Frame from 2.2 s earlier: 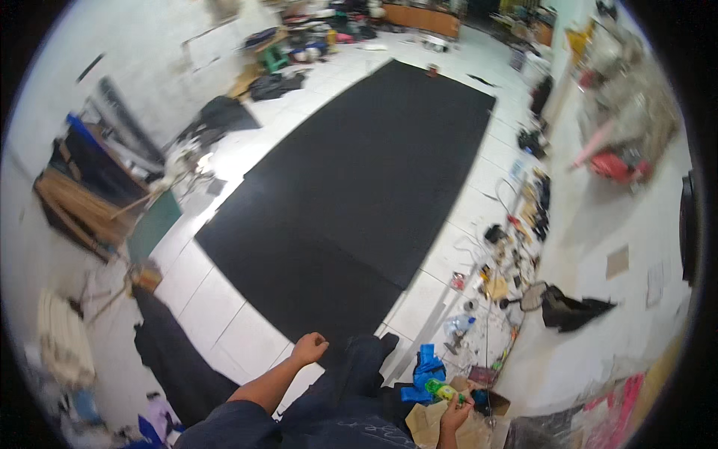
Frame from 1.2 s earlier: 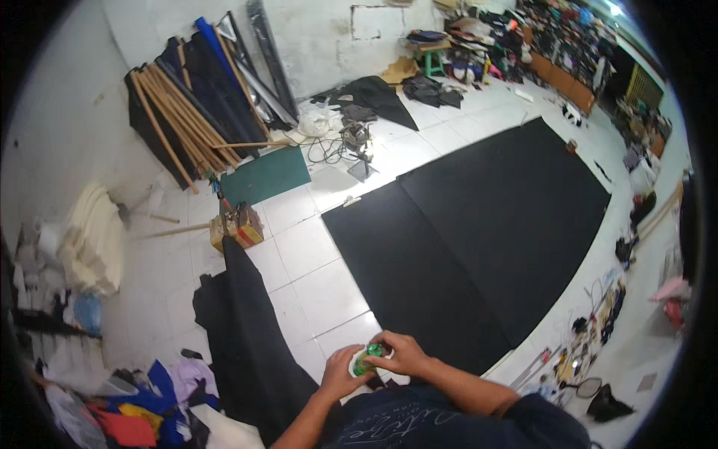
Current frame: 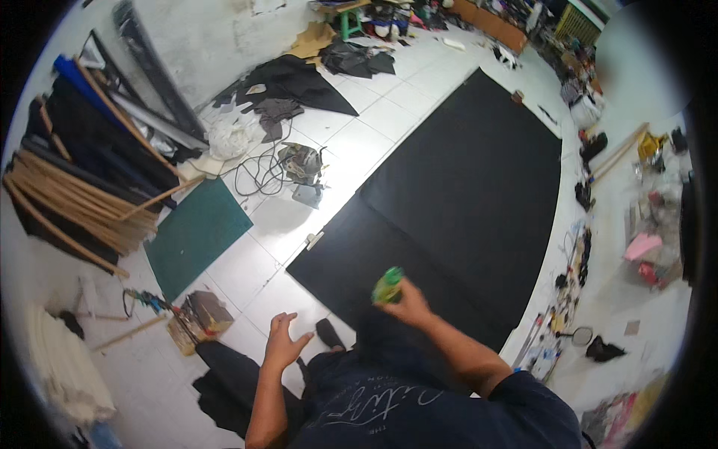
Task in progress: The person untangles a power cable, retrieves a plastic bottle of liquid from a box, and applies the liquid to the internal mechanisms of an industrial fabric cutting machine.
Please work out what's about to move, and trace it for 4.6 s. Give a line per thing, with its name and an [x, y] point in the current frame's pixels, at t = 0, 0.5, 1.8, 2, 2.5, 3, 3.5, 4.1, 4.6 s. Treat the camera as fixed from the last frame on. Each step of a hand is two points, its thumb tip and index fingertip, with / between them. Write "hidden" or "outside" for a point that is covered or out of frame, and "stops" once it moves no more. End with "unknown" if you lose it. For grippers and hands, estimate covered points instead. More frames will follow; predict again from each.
green plastic bottle with yellow label: [388, 287] [460, 303] [384, 166] [378, 138] [336, 93] [333, 81] [293, 125] [287, 122] [287, 122]
left hand: [311, 336]/[294, 316] [300, 263]/[292, 256] [415, 77]/[416, 77] [419, 95]/[420, 96] [398, 93]/[397, 101] [385, 79]/[386, 80] [333, 161]/[333, 169] [319, 173]/[321, 177] [318, 174]/[321, 177]
right hand: [380, 305]/[388, 280] [448, 305]/[462, 308] [388, 157]/[380, 168] [383, 130]/[377, 140] [346, 90]/[330, 96] [341, 79]/[325, 83] [307, 128]/[294, 129] [298, 127]/[287, 128] [299, 126]/[286, 128]

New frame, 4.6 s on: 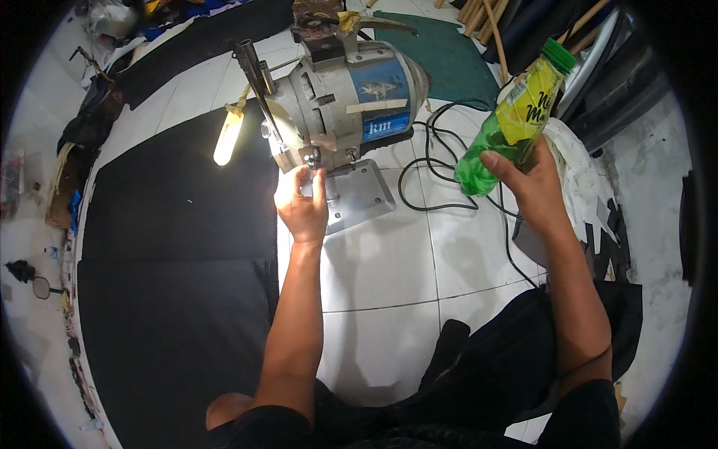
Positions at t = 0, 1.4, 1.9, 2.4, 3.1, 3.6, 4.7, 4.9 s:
green plastic bottle with yellow label: [516, 120] [486, 115] [473, 120] [455, 122] [446, 122] [441, 124] [467, 165] [465, 170]
small metal oil cup: [312, 161] [307, 165] [311, 161] [312, 163] [313, 161] [313, 162] [353, 205] [356, 204]
left hand: [322, 170]/[306, 169] [319, 167]/[296, 165] [326, 164]/[306, 168] [320, 166]/[301, 164] [326, 171]/[312, 174] [325, 171]/[309, 167] [362, 210]/[352, 199] [363, 211]/[353, 199]
right hand: [485, 155]/[501, 123] [460, 158]/[472, 122] [447, 164]/[461, 125] [434, 168]/[447, 130] [424, 169]/[438, 132] [421, 173]/[436, 136] [500, 186]/[489, 145] [502, 185]/[485, 145]

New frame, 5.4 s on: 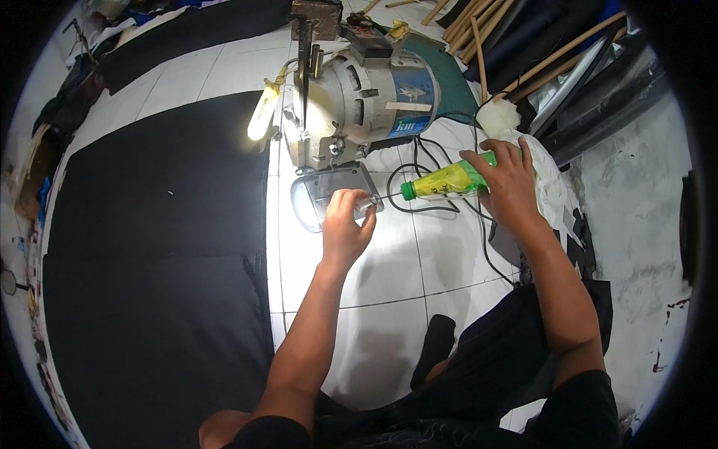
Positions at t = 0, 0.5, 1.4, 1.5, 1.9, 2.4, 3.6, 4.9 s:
green plastic bottle with yellow label: [454, 178] [444, 157] [445, 116] [458, 114] [458, 112] [509, 118] [546, 128] [546, 121]
small metal oil cup: [367, 205] [372, 204] [416, 192] [427, 191] [403, 194] [434, 194] [462, 198] [460, 195]
left hand: [371, 208]/[365, 196] [378, 210]/[372, 197] [416, 201]/[422, 175] [426, 202]/[436, 180] [412, 206]/[402, 185] [444, 207]/[435, 180] [467, 207]/[462, 189] [459, 204]/[456, 186]
right hand: [486, 187]/[469, 155] [469, 166]/[453, 139] [510, 119]/[492, 111] [447, 123]/[436, 128] [441, 116]/[434, 119] [507, 106]/[493, 93] [564, 107]/[537, 103] [560, 103]/[534, 99]

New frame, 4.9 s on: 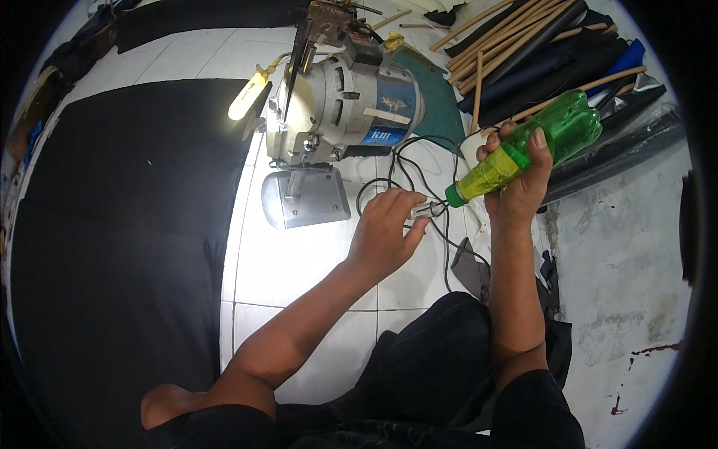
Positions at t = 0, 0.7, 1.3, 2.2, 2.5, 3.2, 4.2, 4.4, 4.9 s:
right hand: [540, 133]/[514, 126] [544, 131]/[520, 127] [550, 133]/[526, 129] [544, 132]/[518, 121] [553, 140]/[524, 117] [543, 124]/[512, 127] stops

